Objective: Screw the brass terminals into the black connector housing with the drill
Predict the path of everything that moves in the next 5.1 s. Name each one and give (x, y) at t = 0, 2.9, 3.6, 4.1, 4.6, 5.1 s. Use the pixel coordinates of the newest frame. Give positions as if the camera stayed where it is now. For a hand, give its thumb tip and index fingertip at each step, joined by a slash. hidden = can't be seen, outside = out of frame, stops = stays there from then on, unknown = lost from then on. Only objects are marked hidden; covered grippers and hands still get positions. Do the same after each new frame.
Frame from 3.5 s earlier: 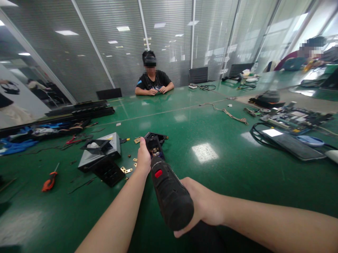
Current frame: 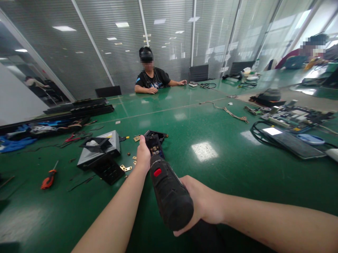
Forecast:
black cordless drill with red switch: (170, 193) (189, 163) (184, 171) (181, 173) (180, 175) (180, 178)
right hand: outside/(172, 218) (176, 188)/(168, 168) (179, 200)/(167, 167) (178, 205)/(167, 172) (176, 206)/(167, 177) (175, 206)/(164, 173)

